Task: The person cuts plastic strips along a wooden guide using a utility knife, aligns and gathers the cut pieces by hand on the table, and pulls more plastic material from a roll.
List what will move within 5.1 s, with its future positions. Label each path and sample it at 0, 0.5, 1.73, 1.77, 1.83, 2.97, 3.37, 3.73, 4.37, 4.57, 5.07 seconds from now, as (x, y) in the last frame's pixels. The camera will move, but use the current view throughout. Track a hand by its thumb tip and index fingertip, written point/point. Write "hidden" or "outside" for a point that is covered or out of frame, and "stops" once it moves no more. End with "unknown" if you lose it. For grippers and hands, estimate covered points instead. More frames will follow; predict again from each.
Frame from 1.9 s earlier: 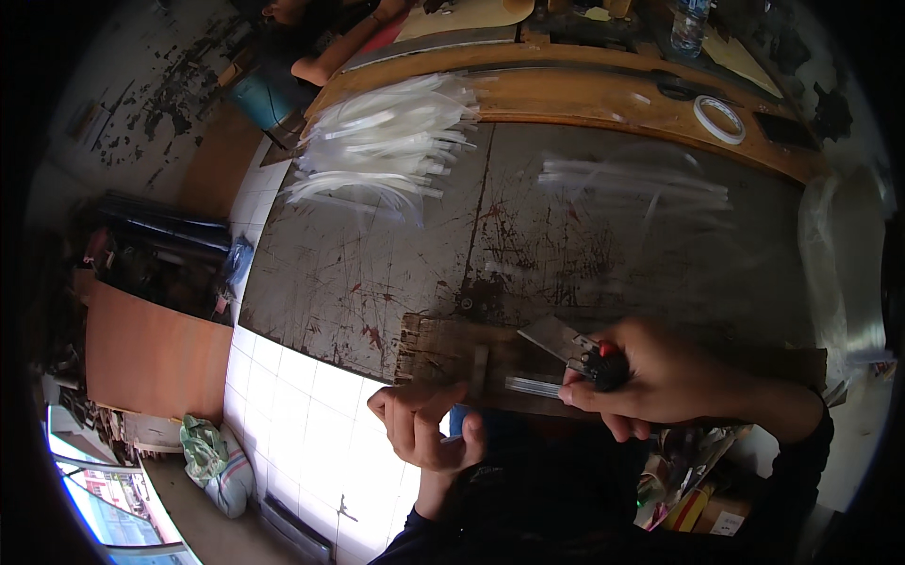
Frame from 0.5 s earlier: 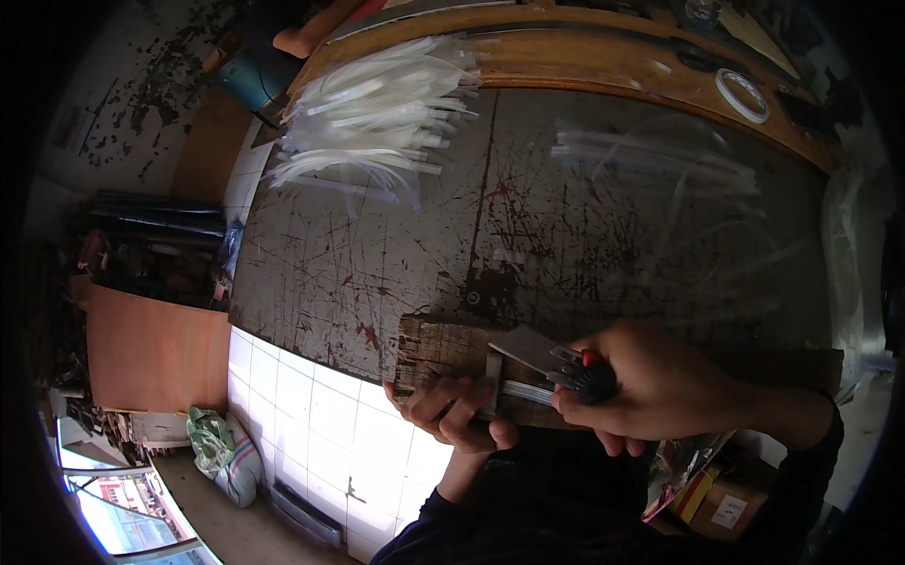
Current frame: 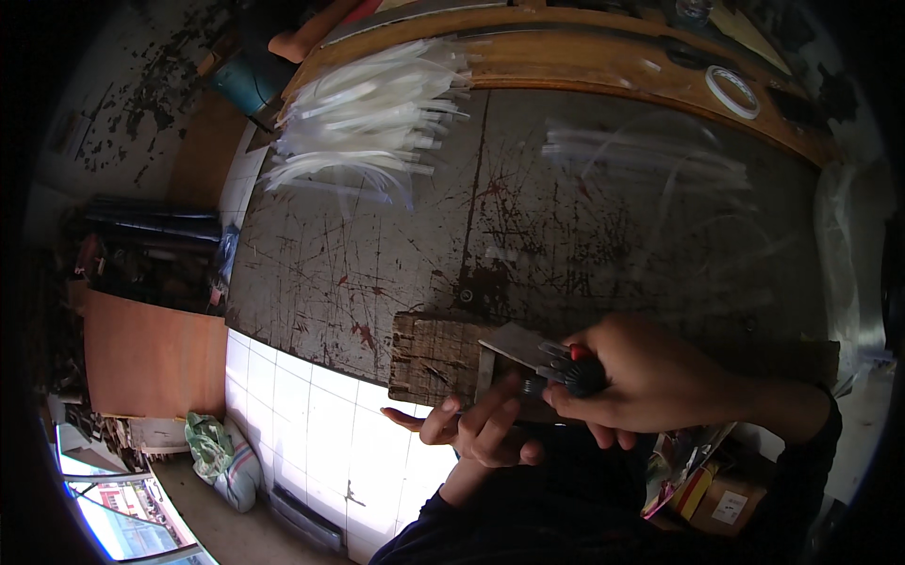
red and black utility knife: (568, 367) (566, 367) (798, 363) (798, 365) (797, 367) (792, 364) (792, 366) (828, 378) (734, 441) (731, 442) (732, 448)
clear plastic strip bunch: (539, 388) (542, 390) (656, 394) (657, 394) (660, 395) (646, 396) (655, 393) (640, 397) (641, 398) (636, 401) (641, 407)
left hand: (528, 447)/(509, 399) (532, 440)/(525, 396) (500, 421)/(490, 380) (499, 421)/(488, 379) (496, 420)/(485, 380) (719, 428)/(739, 394) (718, 420)/(742, 392) (707, 421)/(740, 392) (706, 421)/(729, 399) (708, 424)/(724, 405) (719, 422)/(732, 408)
right hand: (552, 403)/(583, 412) (548, 401)/(581, 410) (774, 389)/(792, 387) (773, 390)/(792, 387) (772, 390)/(793, 389) (774, 381)/(786, 388) (776, 382)/(790, 389) (808, 390)/(817, 373) (713, 462)/(740, 447) (711, 465)/(735, 454) (711, 470)/(741, 449)

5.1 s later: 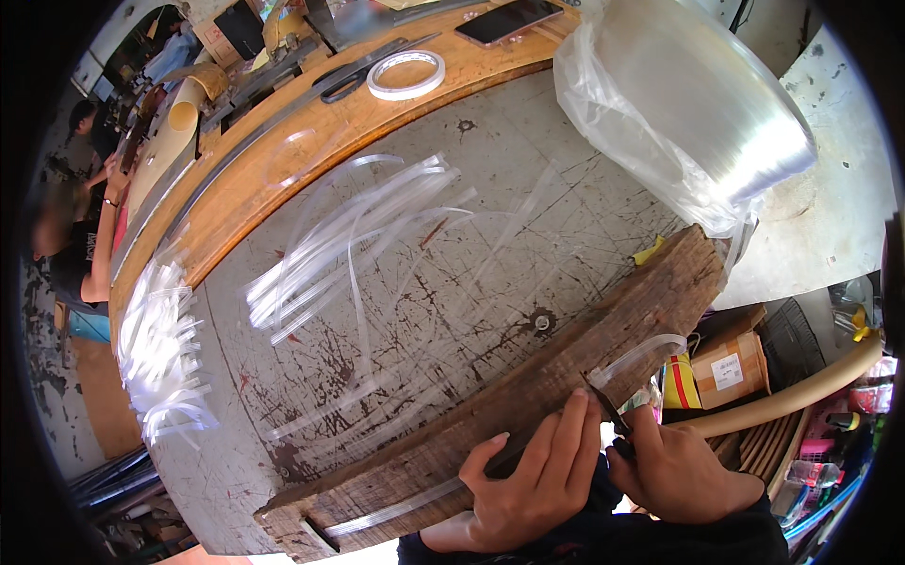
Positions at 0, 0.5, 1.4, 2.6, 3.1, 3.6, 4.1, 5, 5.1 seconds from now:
red and black utility knife: (621, 429) (618, 435) (610, 418) (674, 418) (629, 424) (594, 454) (558, 516) (337, 491) (339, 490)
clear plastic strip bunch: (460, 483) (452, 488) (459, 492) (438, 449) (411, 434) hidden hidden hidden hidden
clear plastic strip bunch: hidden hidden (629, 380) (604, 438) (578, 445) (564, 469) (525, 529) (340, 521) (342, 522)
left hand: (572, 433)/(579, 410) (572, 426)/(572, 413) (575, 421)/(564, 393) (531, 372)/(535, 311) (455, 483)/(451, 446) (461, 436)/(451, 392) (317, 496)/(311, 488) (348, 544)/(337, 526) (348, 544)/(337, 527)
right hand: (609, 464)/(634, 423) (604, 471)/(630, 434) (593, 453)/(621, 418) (635, 449)/(645, 435) (593, 451)/(587, 444) (566, 481)/(560, 471) (537, 525)/(518, 520) (348, 521)/(377, 515) (354, 520)/(380, 515)

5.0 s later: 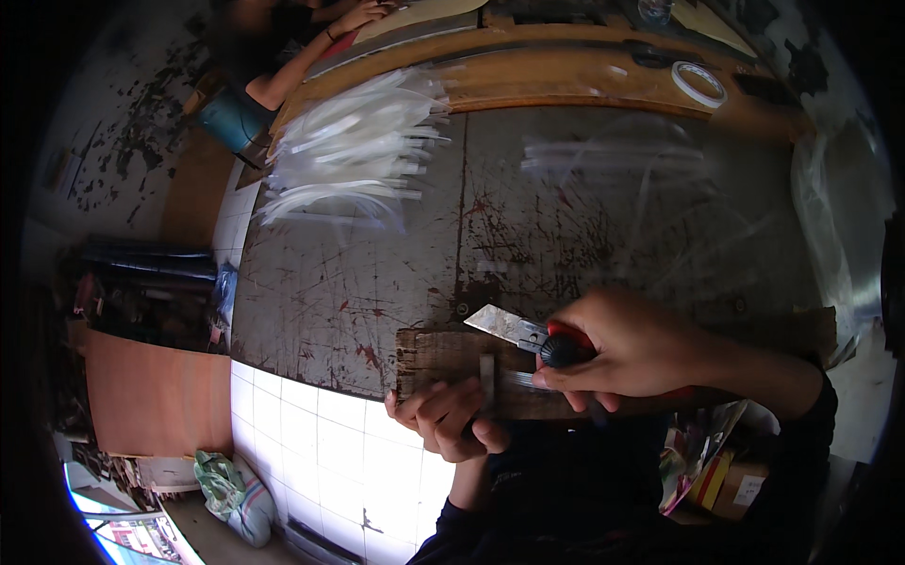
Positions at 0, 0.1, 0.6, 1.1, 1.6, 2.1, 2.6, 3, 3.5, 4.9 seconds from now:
red and black utility knife: (553, 345) (552, 346) (545, 351) (542, 353) (537, 352) (534, 355) (587, 356) (783, 339) (805, 336) (783, 337)
clear plastic strip bunch: (526, 380) (524, 382) (518, 387) (516, 387) (513, 386) (514, 388) (550, 389) (637, 384) (653, 387) (655, 388)
left hand: (479, 417)/(472, 395) (479, 418)/(472, 396) (470, 412)/(465, 400) (471, 410)/(465, 396) (468, 412)/(462, 397) (507, 431)/(481, 438) (538, 424)/(520, 385) (547, 433)/(535, 384) (546, 424)/(540, 396) (521, 437)/(505, 399)
right hand: (542, 382)/(573, 388) (545, 384)/(573, 391) (531, 393)/(571, 395) (543, 388)/(568, 392) (531, 388)/(567, 388) (539, 387)/(563, 393) (575, 405)/(599, 396) (758, 374)/(768, 348) (778, 367)/(793, 347) (759, 365)/(790, 360)

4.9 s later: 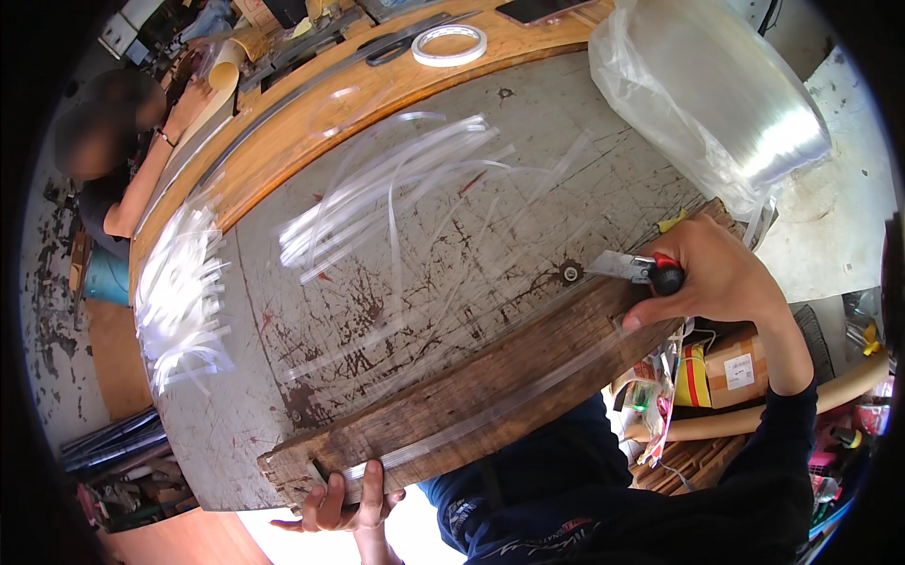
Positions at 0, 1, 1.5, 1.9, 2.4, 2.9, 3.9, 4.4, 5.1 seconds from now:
red and black utility knife: (655, 273) (653, 279) (641, 292) (649, 270) (688, 282) (634, 374) (632, 393) (633, 396) (635, 410)
clear plastic strip bunch: (502, 410) (507, 409) (506, 410) (487, 409) (483, 404) (475, 415) (479, 429) (477, 438) (459, 428)
left hand: (408, 493)/(377, 467) (393, 503)/(350, 471) (379, 501)/(339, 473) (402, 489)/(362, 458) (440, 462)/(406, 437) (593, 384)/(576, 350) (600, 390)/(593, 368) (596, 369)/(596, 353) (596, 366)/(603, 350)
right hand: (632, 322)/(679, 289) (630, 330)/(669, 295) (635, 330)/(681, 288) (623, 327)/(671, 276) (660, 309)/(687, 246) (610, 402)/(645, 375) (617, 425)/(642, 391) (614, 419)/(634, 381) (616, 421)/(646, 399)

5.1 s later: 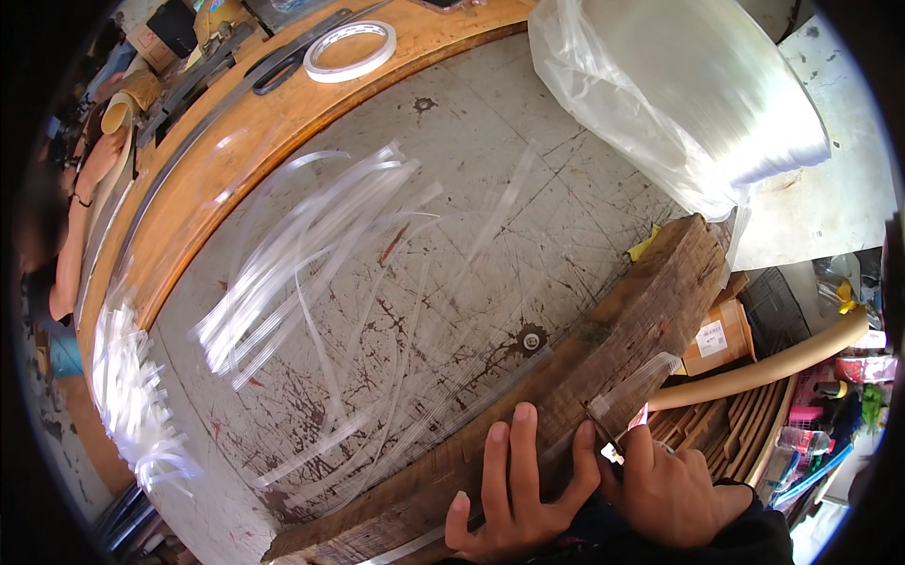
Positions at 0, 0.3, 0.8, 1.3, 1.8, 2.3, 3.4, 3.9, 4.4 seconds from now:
red and black utility knife: (618, 452) (618, 460) (614, 432) (665, 386) (665, 398) (681, 409) (404, 551) (340, 542) (342, 544)
clear plastic strip bunch: (441, 533) (437, 536) (439, 533) (429, 507) (428, 501) (468, 520) hidden hidden hidden
clear plastic strip bunch: hidden hidden (647, 375) (610, 384) (608, 395) (625, 426) outside (354, 564) outside
left hand: (574, 439)/(581, 430) (581, 439)/(585, 431) (573, 440)/(573, 416) (562, 438)/(569, 404) (543, 422)/(554, 395) (541, 385)/(547, 373) outside/(340, 555) (370, 564)/(359, 555) (370, 557)/(363, 559)
right hand: (600, 464)/(630, 441) (602, 464)/(637, 454) (597, 459)/(630, 432) (629, 392)/(655, 370) (626, 424)/(640, 410) (654, 429)/(657, 424) outside/(439, 560) outside/(387, 557) outside/(388, 563)

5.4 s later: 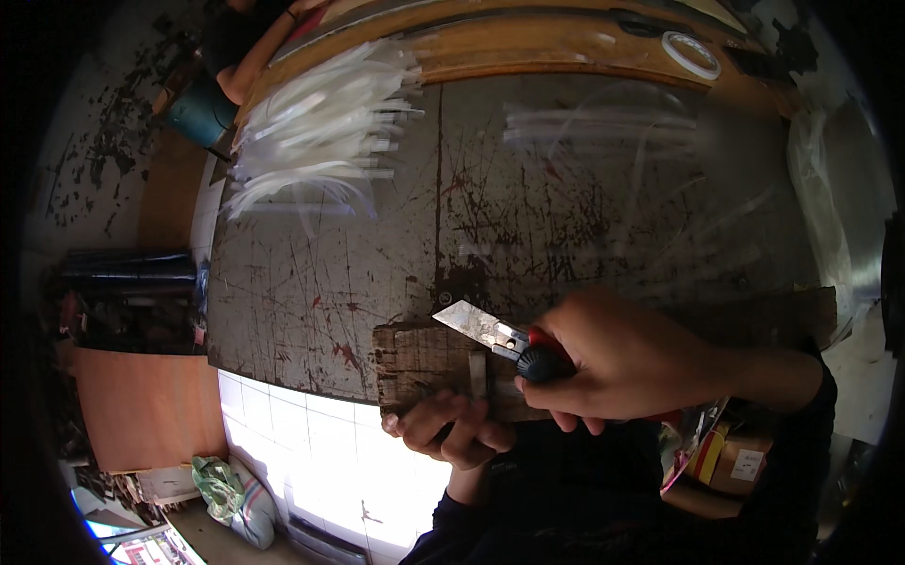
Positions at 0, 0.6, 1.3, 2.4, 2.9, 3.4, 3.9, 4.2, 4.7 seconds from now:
red and black utility knife: (529, 355) (529, 355) (813, 321) (803, 309) (803, 309) (801, 305) (788, 294) (835, 319) (773, 398)
clear plastic strip bunch: (508, 387) (513, 391) (673, 373) (662, 365) (648, 366) (639, 361) (645, 365) stops
left hand: (479, 419)/(475, 412) (516, 427)/(506, 391) (465, 419)/(457, 386) (481, 413)/(471, 382) (492, 413)/(485, 384) (669, 407)/(664, 373) (731, 376)/(744, 339) (727, 376)/(742, 339) (726, 378)/(753, 343)
right hand: (526, 394)/(558, 404) (527, 397)/(555, 397) (783, 360)/(793, 342) (775, 340)/(790, 308) (773, 343)/(789, 315) (770, 340)/(791, 324) (773, 327)/(799, 300) (818, 316)/(830, 301) (754, 407)/(778, 384)

